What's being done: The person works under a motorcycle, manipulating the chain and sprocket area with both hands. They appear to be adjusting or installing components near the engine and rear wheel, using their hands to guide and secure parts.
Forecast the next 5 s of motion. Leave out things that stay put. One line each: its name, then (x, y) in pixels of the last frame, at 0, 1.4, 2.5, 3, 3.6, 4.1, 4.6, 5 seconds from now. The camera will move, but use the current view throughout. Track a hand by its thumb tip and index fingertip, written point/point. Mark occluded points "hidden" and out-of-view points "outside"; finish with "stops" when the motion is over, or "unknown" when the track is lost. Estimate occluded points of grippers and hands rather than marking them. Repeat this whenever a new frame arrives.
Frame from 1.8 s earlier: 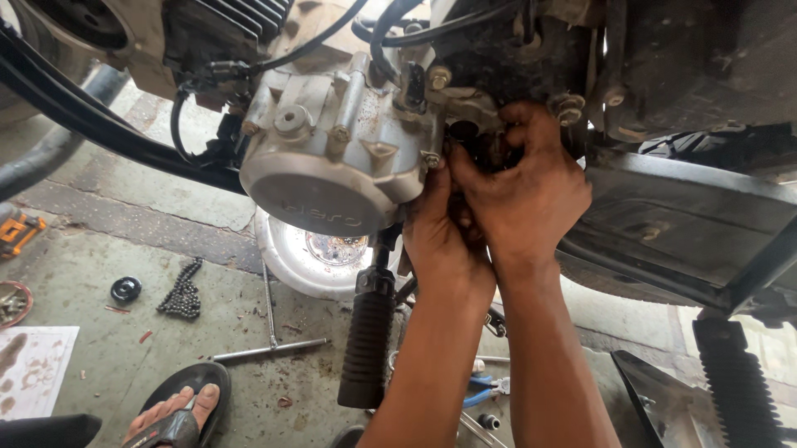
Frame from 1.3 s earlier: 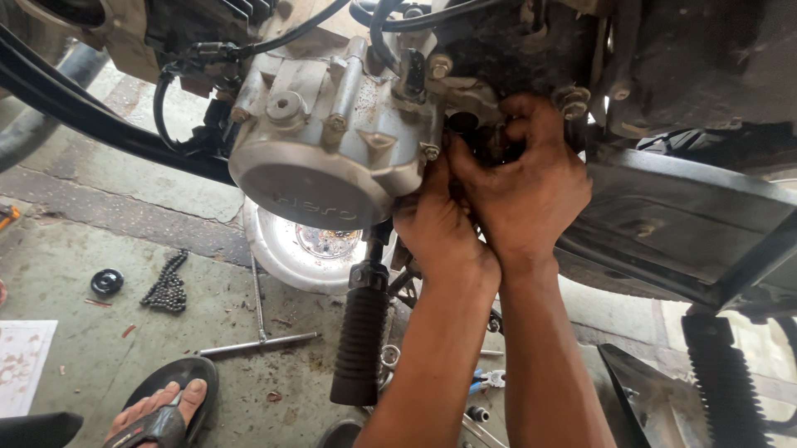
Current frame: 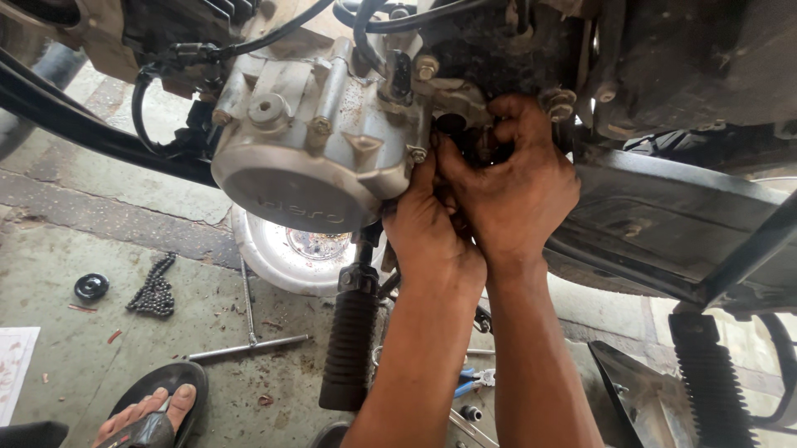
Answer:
black motorcycle drive chain: (486, 146) (486, 148) (489, 149) (479, 167) (480, 160) stops
left hand: (427, 151)/(428, 155) (420, 157)/(430, 161) (421, 162)/(432, 162) (424, 194)/(438, 199) (441, 132)/(443, 122) (396, 117)/(407, 115) (402, 171)/(401, 133) (408, 141)/(400, 144)
right hand: (443, 134)/(497, 106) (446, 136)/(500, 107) (444, 136)/(498, 108) (463, 164)/(495, 141) (413, 163)/(401, 163) (404, 161)/(398, 150) (403, 166)/(405, 145) (397, 172)/(406, 142)

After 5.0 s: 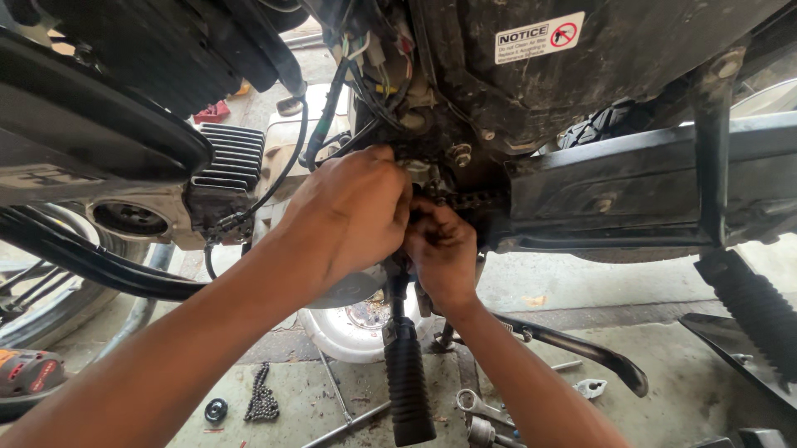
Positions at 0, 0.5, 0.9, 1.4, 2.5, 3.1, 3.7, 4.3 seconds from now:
left hand: (392, 210)/(390, 213) (386, 218)/(393, 214) (385, 220)/(381, 206) (381, 190)/(387, 187) (389, 189)/(395, 187) (390, 186)/(392, 186) (408, 192)/(414, 187) (395, 182)/(403, 181)
right hand: (406, 231)/(403, 206) (401, 233)/(404, 207) (406, 230)/(403, 219) (402, 220)/(400, 214) (392, 213)/(389, 217) stops

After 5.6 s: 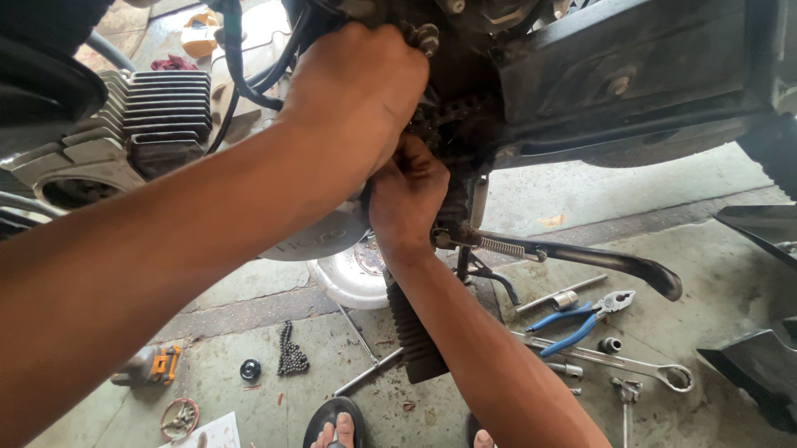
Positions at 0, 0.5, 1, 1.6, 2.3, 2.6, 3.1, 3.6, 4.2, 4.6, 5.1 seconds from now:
left hand: (369, 113)/(383, 91) (359, 112)/(365, 99) (366, 108)/(377, 91) (367, 116)/(376, 99) (382, 92)/(384, 86) (375, 100)/(380, 90) (372, 108)/(378, 86) (366, 116)/(374, 92) (372, 112)/(378, 91) unknown
right hand: (377, 147)/(370, 150) (369, 140)/(360, 139) (373, 145)/(367, 152) (375, 141)/(366, 142) (376, 137)/(372, 142) (379, 142)/(370, 140) (374, 142)/(368, 140) (372, 141)/(367, 139) (378, 141)/(382, 147) (380, 142)/(385, 148) (381, 136)/(390, 149)

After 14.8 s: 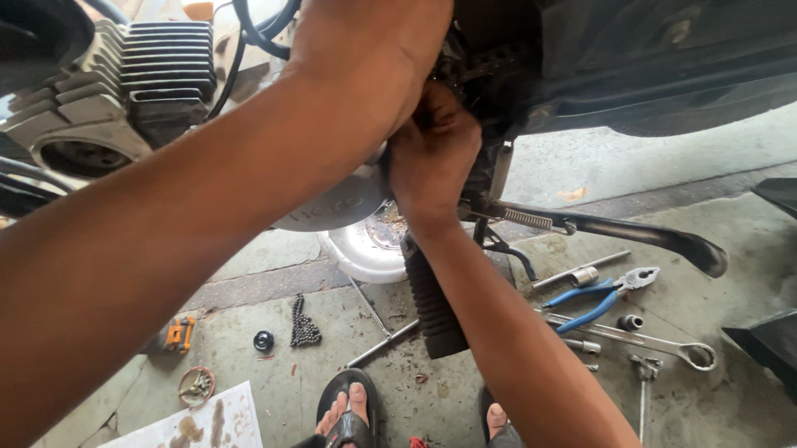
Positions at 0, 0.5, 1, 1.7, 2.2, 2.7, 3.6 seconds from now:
left hand: (397, 50)/(401, 30) (385, 47)/(398, 32) (371, 86)/(372, 72) (374, 75)/(391, 63) (371, 77)/(396, 57) (375, 82)/(397, 60) (377, 93)/(387, 75)
right hand: (397, 99)/(393, 104) (406, 111)/(400, 96) (407, 121)/(403, 110) (412, 100)/(410, 70) (413, 105)/(414, 86) (413, 105)/(413, 82) (423, 106)/(428, 97)

